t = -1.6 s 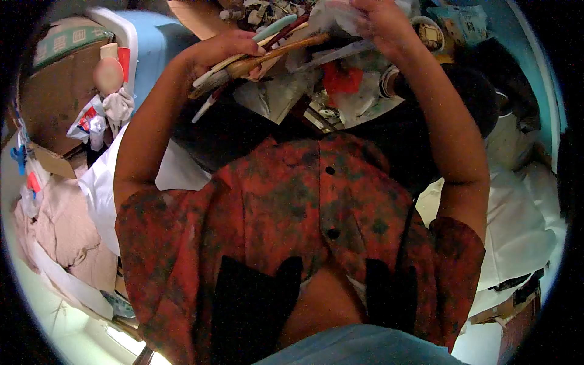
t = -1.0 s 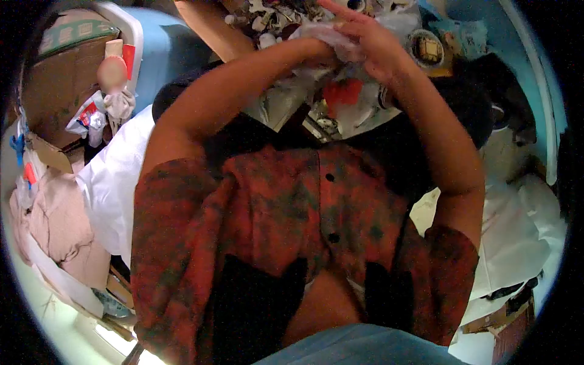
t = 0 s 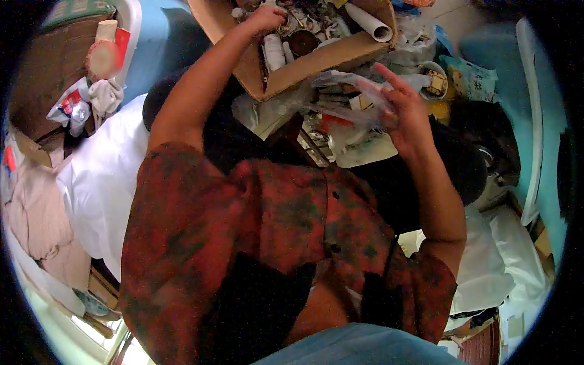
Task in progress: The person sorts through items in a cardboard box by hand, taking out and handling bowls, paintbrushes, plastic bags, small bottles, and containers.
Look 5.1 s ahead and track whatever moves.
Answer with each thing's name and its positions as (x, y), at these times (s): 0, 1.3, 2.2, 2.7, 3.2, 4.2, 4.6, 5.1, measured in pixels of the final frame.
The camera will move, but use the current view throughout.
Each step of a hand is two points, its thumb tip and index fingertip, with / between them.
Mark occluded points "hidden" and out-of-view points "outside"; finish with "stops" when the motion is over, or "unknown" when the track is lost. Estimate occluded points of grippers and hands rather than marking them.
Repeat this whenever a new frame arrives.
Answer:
clear plastic bag: (351, 100) (362, 96) (403, 106) (350, 104) (332, 97) (336, 101) stops
small brown bowl: (303, 42) outside (424, 73) stops
left hand: (288, 22)/(287, 20) outside (414, 79)/(414, 76) outside (280, 56)/(270, 46) (258, 54)/(257, 51) (255, 45)/(260, 48) (273, 6)/(277, 5)
right hand: (386, 90)/(376, 68) (377, 86)/(367, 65) (369, 92)/(362, 91) (357, 92)/(354, 82) (352, 85)/(349, 88) (355, 85)/(348, 83) stops

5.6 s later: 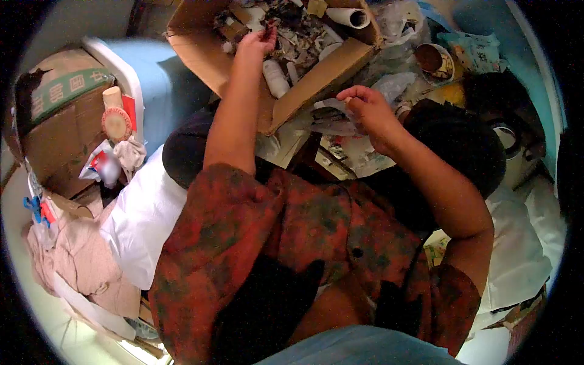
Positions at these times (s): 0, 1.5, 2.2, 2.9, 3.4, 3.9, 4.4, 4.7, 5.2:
clear plastic bag: (336, 117) (354, 133) (349, 118) (348, 107) (347, 118) (349, 118) (359, 104) (356, 105) (349, 95)
wooden-handled knife and thin tools: hidden (334, 146) (315, 120) (279, 138) (284, 157) hidden hidden hidden hidden
left hand: (264, 28)/(265, 27) (340, 100)/(343, 109) (331, 105)/(329, 99) (268, 171)/(267, 162) (291, 165)/(287, 164) (320, 84)/(317, 82) (297, 97)/(292, 87) (271, 68)/(263, 67) (288, 76)/(273, 71)
right hand: (347, 99)/(340, 97) (340, 83)/(335, 89) (338, 79)/(329, 84) (366, 67)/(359, 53) (359, 81)/(346, 69) (376, 71)/(362, 60) (396, 75)/(381, 62) (393, 77)/(380, 63) (380, 71)/(369, 61)

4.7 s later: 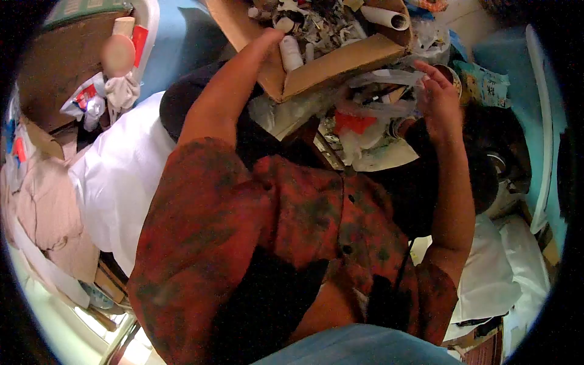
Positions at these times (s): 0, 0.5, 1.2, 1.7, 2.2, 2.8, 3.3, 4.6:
clear plastic bag: (383, 94) (381, 83) (370, 85) (365, 97) (362, 96) (362, 86) (360, 82) (354, 91)
white plastic bottle: (291, 54) (296, 45) (259, 26) (128, 86) hidden hidden hidden hidden
small plastic-wrapped bottle of yellow liquid: (259, 14) (259, 14) (259, 14) (259, 14) (259, 14) (259, 14) (261, 11) (206, 9)
left hand: (291, 44)/(283, 41) (303, 57)/(289, 49) (257, 16)/(269, 18) (150, 54)/(170, 49) (226, 64)/(219, 64) (225, 52)/(219, 50) (248, 7)/(250, 5) (180, 11)/(189, 5)
right hand: (424, 80)/(415, 64) (415, 70)/(406, 59) (407, 66)/(399, 54) (401, 69)/(391, 60) (394, 71)/(387, 63) (386, 67)/(378, 59) stops

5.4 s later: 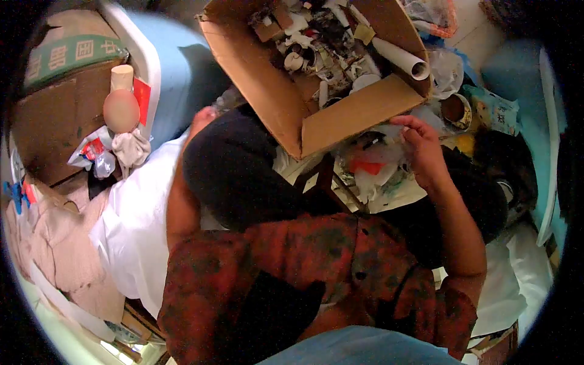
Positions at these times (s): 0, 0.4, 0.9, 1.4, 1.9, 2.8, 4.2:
clear plastic bag: (379, 151) (374, 147) (374, 147) (377, 140) (378, 137) (379, 137) (377, 163)
small brown cardboard box: (268, 28) (268, 28) (268, 28) (268, 28) (263, 23) (275, 13) (208, 90)
left hand: (216, 111)/(219, 112) (252, 107)/(251, 112) (217, 51)/(222, 57) (276, 34)/(267, 22) (275, 29)/(254, 30) (276, 11)/(276, 15) (191, 81)/(199, 73)
right hand: (404, 132)/(395, 124) (402, 130)/(393, 122) (402, 131)/(393, 124) (404, 129)/(394, 122) (403, 129)/(395, 124) (403, 129)/(393, 123) (404, 138)/(393, 141)

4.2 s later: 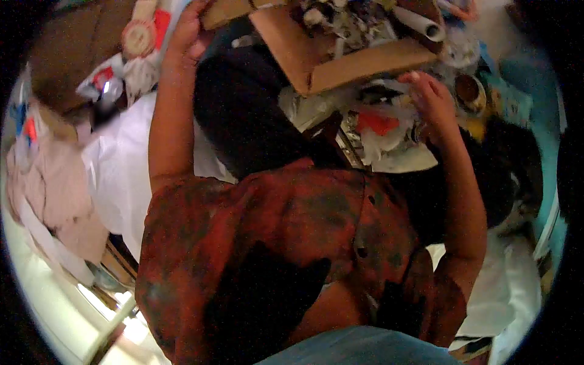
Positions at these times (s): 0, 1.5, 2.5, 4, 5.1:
clear plastic bag: (385, 99) (371, 99) (371, 105) (373, 107) (380, 93)
small brown cardboard box: (226, 11) (258, 20) (157, 17) hidden hidden
left hand: outside (263, 25)/(257, 22) outside unknown
right hand: (413, 75)/(403, 80) (401, 81)/(396, 73) (395, 85)/(389, 79) (401, 86)/(395, 78) (401, 94)/(394, 90)

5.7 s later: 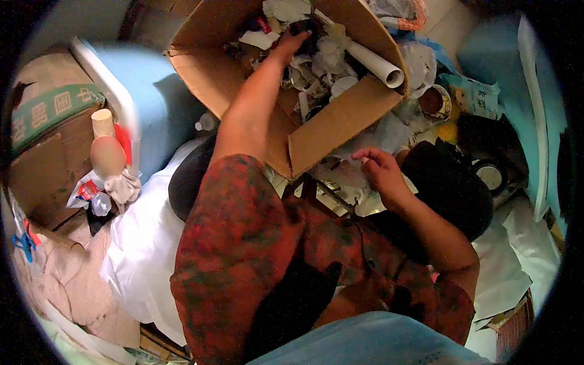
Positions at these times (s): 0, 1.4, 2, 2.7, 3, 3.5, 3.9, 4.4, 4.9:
clear plastic bag: (341, 173) (353, 177) (352, 176) (349, 180) (347, 178) (341, 175) (345, 157) (345, 160) (345, 176)
black cylindrical container: (306, 33) (318, 124) (302, 208) hidden hidden hidden hidden hidden hidden
black computer mouse: hidden hidden hidden hidden hidden hidden hidden (249, 26) (232, 86)
left hand: (312, 34)/(294, 32) (300, 132)/(320, 115) (303, 219)/(300, 198) (309, 169)/(300, 165) (311, 168)/(303, 164) (264, 48)/(269, 48) (255, 31)/(246, 24) (247, 29)/(240, 27) (228, 70)/(218, 55)
right hand: (362, 161)/(356, 159) (372, 157)/(363, 153) (375, 151)/(365, 147) (372, 155)/(362, 151) (370, 154)/(361, 151) (368, 157)/(361, 154) (369, 148)/(362, 147) (371, 151)/(363, 150) (372, 154)/(364, 154)

